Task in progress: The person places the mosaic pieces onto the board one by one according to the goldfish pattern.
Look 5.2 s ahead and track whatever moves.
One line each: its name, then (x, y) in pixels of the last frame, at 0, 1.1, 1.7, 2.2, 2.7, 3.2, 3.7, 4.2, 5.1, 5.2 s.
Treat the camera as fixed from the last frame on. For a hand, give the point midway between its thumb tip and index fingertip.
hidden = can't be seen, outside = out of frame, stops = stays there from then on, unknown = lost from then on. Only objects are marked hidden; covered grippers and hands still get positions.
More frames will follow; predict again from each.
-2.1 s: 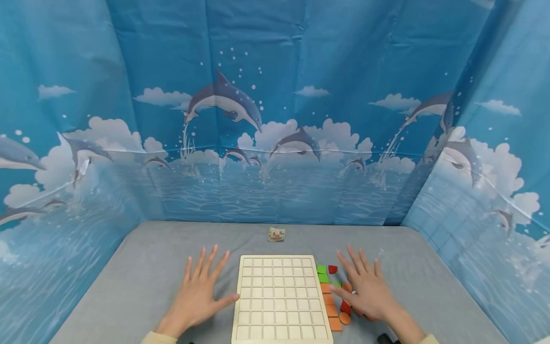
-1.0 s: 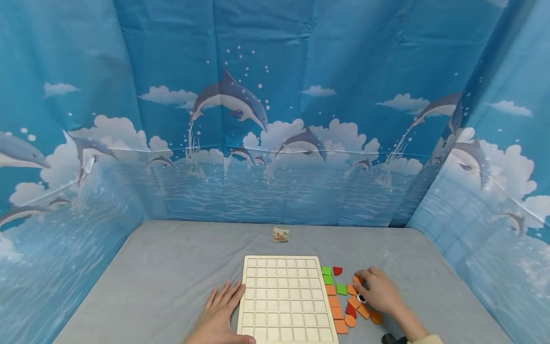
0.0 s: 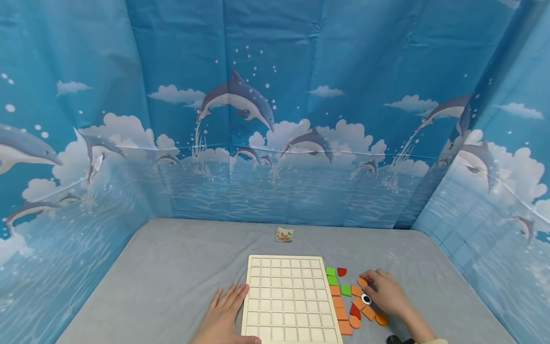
orange round mosaic piece: (363, 282) (365, 285) (358, 283) (339, 285) (318, 290) (300, 283) (279, 286) (266, 282) (256, 281) (256, 281)
right hand: (370, 284) (373, 287) (366, 284) (344, 286) (324, 289) (305, 283) (286, 284) (273, 280) (268, 278) (267, 277)

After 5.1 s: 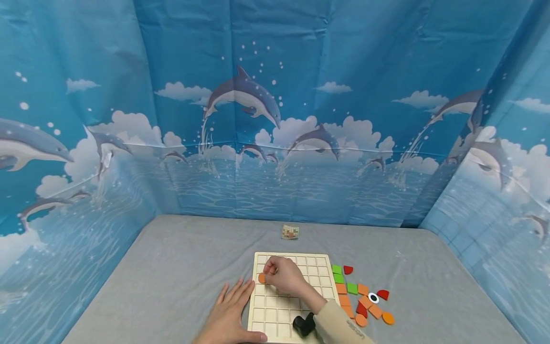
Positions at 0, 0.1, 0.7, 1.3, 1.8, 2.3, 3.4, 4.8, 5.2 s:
right hand: (274, 275) (273, 274) (272, 276) (274, 278) (298, 278) (331, 280) (363, 316) (369, 323) (370, 324)

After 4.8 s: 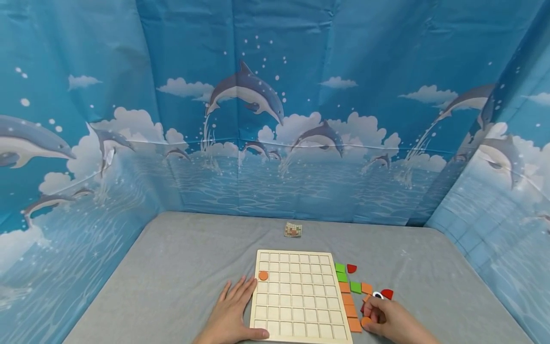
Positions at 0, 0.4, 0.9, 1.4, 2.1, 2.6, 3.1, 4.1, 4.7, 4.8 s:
orange round mosaic piece: (366, 322) (366, 323) (366, 319) (356, 314) (328, 305) (306, 296) (285, 297) (264, 300) stops
right hand: (373, 323) (373, 324) (372, 320) (363, 315) (336, 304) (314, 296) (294, 296) (273, 298) stops

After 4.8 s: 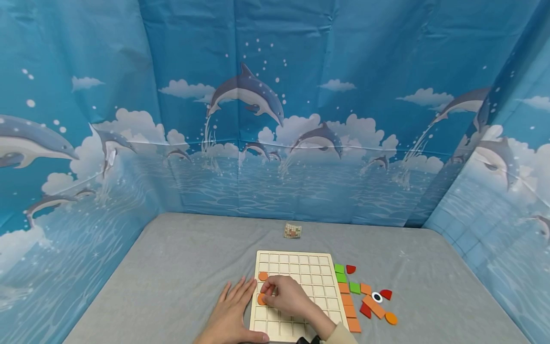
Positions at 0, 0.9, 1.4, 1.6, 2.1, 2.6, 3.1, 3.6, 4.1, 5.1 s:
right hand: (271, 298) (270, 299) (270, 300) (271, 302) (286, 301) (317, 297) (356, 299) (375, 306) (386, 313) (392, 320)

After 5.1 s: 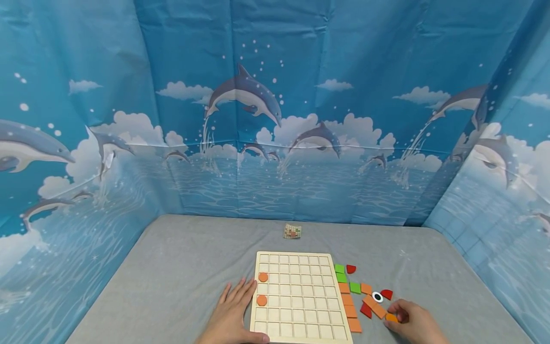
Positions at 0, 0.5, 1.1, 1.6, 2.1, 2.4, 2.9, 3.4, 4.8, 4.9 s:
orange round mosaic piece: (392, 318) (391, 319) (389, 319) (382, 314) (368, 310) (360, 308) (341, 301) (320, 303) (277, 313) (277, 313)
right hand: (393, 320) (393, 321) (390, 322) (386, 319) (378, 317) (368, 312) (346, 302) (325, 303) (285, 312) (285, 311)

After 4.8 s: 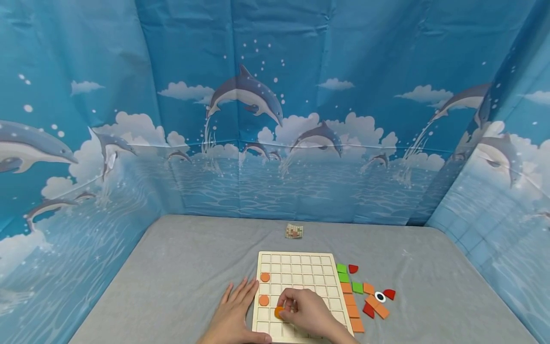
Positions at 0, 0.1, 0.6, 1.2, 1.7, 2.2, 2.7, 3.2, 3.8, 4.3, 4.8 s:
right hand: (287, 311) (286, 310) (285, 311) (284, 313) (283, 313) (283, 314) (283, 316) (299, 299) (338, 273) (352, 269) (358, 270)

